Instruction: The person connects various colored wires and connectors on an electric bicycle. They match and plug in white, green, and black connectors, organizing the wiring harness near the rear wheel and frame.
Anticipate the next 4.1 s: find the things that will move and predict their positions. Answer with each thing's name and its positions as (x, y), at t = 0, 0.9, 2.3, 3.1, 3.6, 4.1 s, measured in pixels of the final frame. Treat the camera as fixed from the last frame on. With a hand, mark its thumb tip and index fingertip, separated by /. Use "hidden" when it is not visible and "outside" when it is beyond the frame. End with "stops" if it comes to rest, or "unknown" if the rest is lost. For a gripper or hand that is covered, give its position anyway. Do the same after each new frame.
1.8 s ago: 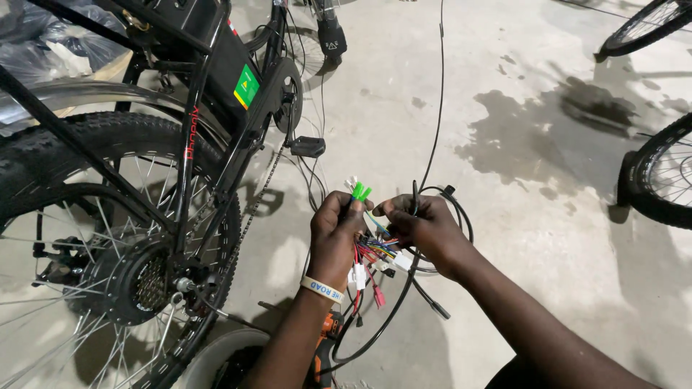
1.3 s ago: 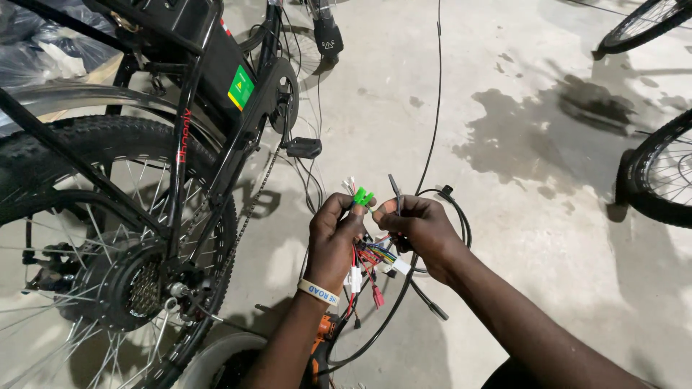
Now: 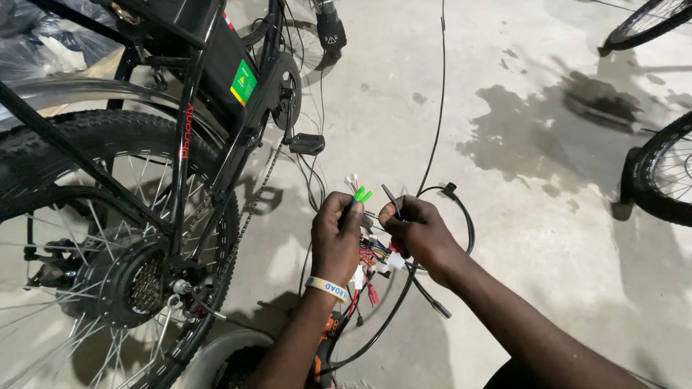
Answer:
controller wiring harness with colored connectors: (372, 254) (363, 256) (362, 259) (369, 278) (375, 286) (383, 292)
black motor cable with colored wire ends: (412, 272) (414, 258) (412, 260) (407, 283) (404, 297) (403, 312)
left hand: (357, 205)/(363, 211) (360, 206)/(364, 213) (361, 211)/(369, 214) (374, 221)/(381, 226) (380, 227)/(385, 234) (387, 237)/(393, 244)
right hand: (382, 218)/(383, 221) (399, 209)/(403, 207) (397, 214)/(399, 214) (395, 218)/(396, 215) (400, 231)/(400, 226) (404, 239)/(403, 235)

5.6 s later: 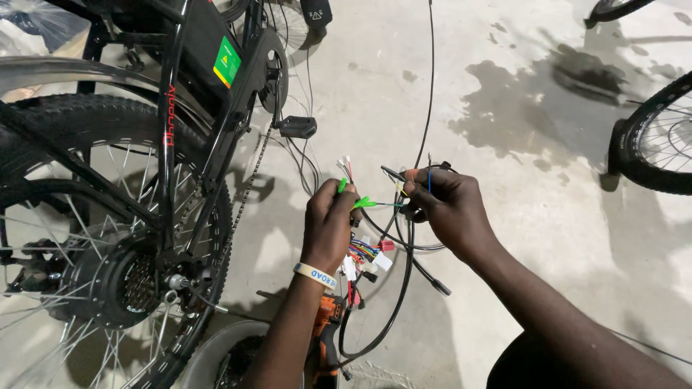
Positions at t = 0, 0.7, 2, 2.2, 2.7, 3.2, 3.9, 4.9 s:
left hand: (352, 188)/(357, 203) (362, 197)/(361, 200) (348, 188)/(345, 189) (349, 191)/(347, 191) (339, 187)/(336, 188) (340, 187)/(347, 191) (364, 204)/(370, 201) (374, 210)/(376, 206)
right hand: (402, 185)/(403, 180) (403, 189)/(405, 177) (418, 175)/(396, 178) (424, 170)/(408, 171) (397, 198)/(393, 215) (407, 186)/(387, 202) (388, 207)/(394, 218) (389, 210)/(397, 214)

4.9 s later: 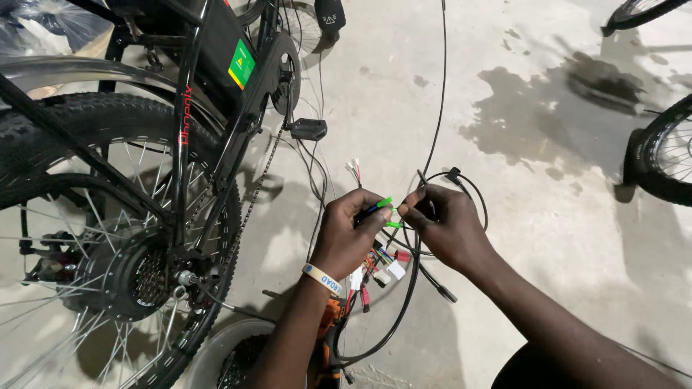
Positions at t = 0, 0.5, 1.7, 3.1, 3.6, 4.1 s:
controller wiring harness with colored connectors: (377, 258) (378, 257) (396, 272) (371, 277) (367, 273) (364, 277)
black motor cable with colored wire ends: (417, 255) (421, 254) (419, 275) (416, 259) stops
left hand: (387, 213)/(389, 209) (387, 213)/(389, 213) (403, 224)/(403, 228) (383, 214)/(393, 218) (376, 211)/(393, 216) (378, 218)/(391, 224)
right hand: (403, 213)/(410, 218) (409, 208)/(413, 202) (419, 224)/(415, 224) (405, 213)/(404, 208) (413, 216)/(415, 212) (406, 213)/(415, 220)

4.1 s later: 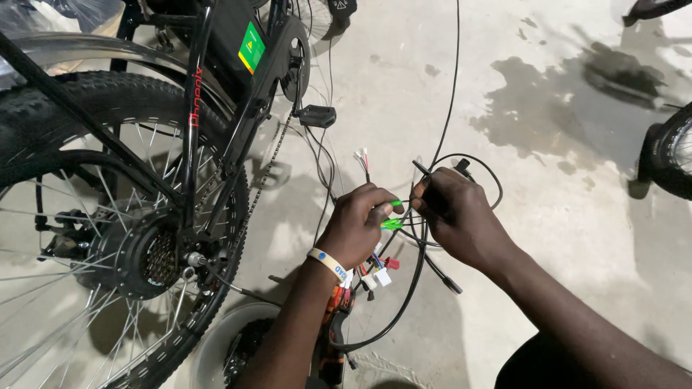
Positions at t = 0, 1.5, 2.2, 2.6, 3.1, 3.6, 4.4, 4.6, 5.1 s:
controller wiring harness with colored connectors: (370, 266) (378, 280) (369, 260) (369, 262) (367, 259) (382, 268) (373, 277) (380, 281) (389, 287)
black motor cable with colored wire ends: (423, 250) (423, 267) (425, 244) (424, 244) (424, 247) (424, 252) (422, 256) (425, 258) (424, 265)
left hand: (385, 207)/(398, 213) (395, 220)/(404, 227) (380, 197)/(394, 204) (384, 196)/(397, 202) (382, 182)/(386, 184) (394, 187)/(397, 189) (395, 186)/(394, 195) (396, 192)/(399, 199) (402, 187)/(408, 200)
right hand: (414, 202)/(422, 209) (411, 212)/(414, 218) (445, 176)/(463, 121) (430, 180)/(433, 160) (405, 205)/(404, 201) (402, 206)/(404, 206) (402, 212)/(419, 207) (405, 207)/(423, 205) (400, 205)/(417, 204)

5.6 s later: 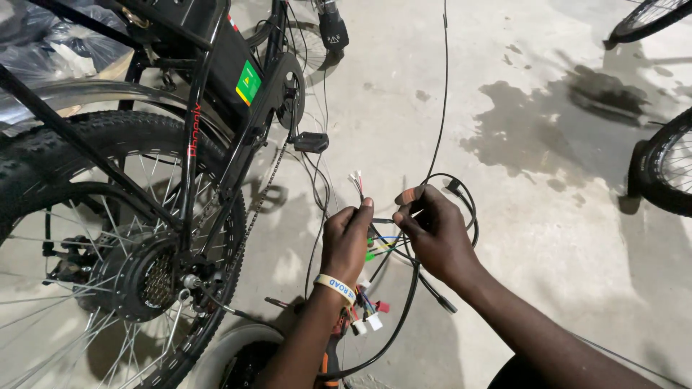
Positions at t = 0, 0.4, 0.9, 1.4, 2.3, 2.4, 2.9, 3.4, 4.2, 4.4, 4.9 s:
controller wiring harness with colored connectors: (363, 299) (364, 303) (342, 284) (350, 286) (360, 283) (360, 283) (354, 284) (355, 280) (391, 230) (390, 227) (395, 238)
black motor cable with colored wire ends: (415, 273) (413, 277) (415, 269) (412, 277) (414, 262) (415, 262) (413, 266) (415, 265) (417, 255) stops
left hand: (366, 207)/(369, 233) (379, 208)/(389, 230) (348, 196)/(351, 226) (363, 200)/(364, 226) (377, 198)/(378, 215) (382, 202)/(384, 209) (363, 203)/(372, 211) (371, 202)/(377, 214) (372, 227)/(358, 235) (395, 260)/(375, 232) (390, 229)/(397, 211)
right hand: (397, 216)/(399, 204) (389, 222)/(392, 202) (388, 218)/(392, 199) (381, 231)/(382, 213) (391, 210)/(392, 205) (391, 212)/(394, 209) (391, 221)/(394, 221) (391, 202)/(392, 217) (443, 162)/(433, 170) (447, 160)/(437, 169) (441, 166)/(432, 175)

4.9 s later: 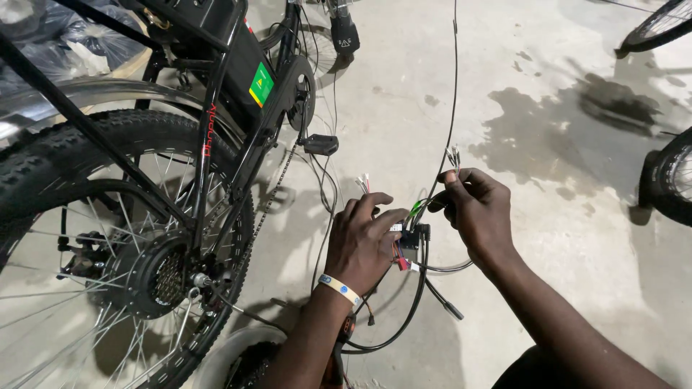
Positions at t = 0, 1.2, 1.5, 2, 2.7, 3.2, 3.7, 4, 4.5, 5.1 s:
controller wiring harness with colored connectors: (402, 242) (385, 258) (381, 252) (388, 251) (391, 247) (360, 242) (370, 272) (375, 303) (369, 276) (369, 273)
black motor cable with colored wire ends: (424, 264) (420, 274) (418, 277) (420, 271) (420, 266) (424, 261) (421, 271) (421, 281) stops
left hand: (397, 233)/(405, 215) (388, 213)/(382, 212) (396, 224)/(377, 221) (385, 228)/(385, 220) (381, 210)/(383, 219) (353, 197)/(357, 211) (380, 215)/(381, 231) (400, 244)/(402, 250) (387, 216)/(378, 229) (385, 215)/(385, 222)
right hand: (450, 171)/(441, 180) (392, 227)/(397, 204) (387, 225)/(384, 207) (401, 219)/(404, 205) (402, 209)/(410, 187) (437, 194)/(424, 177) (409, 221)/(402, 195) (418, 212)/(413, 191) (411, 245)/(394, 201) (400, 226)/(403, 226)

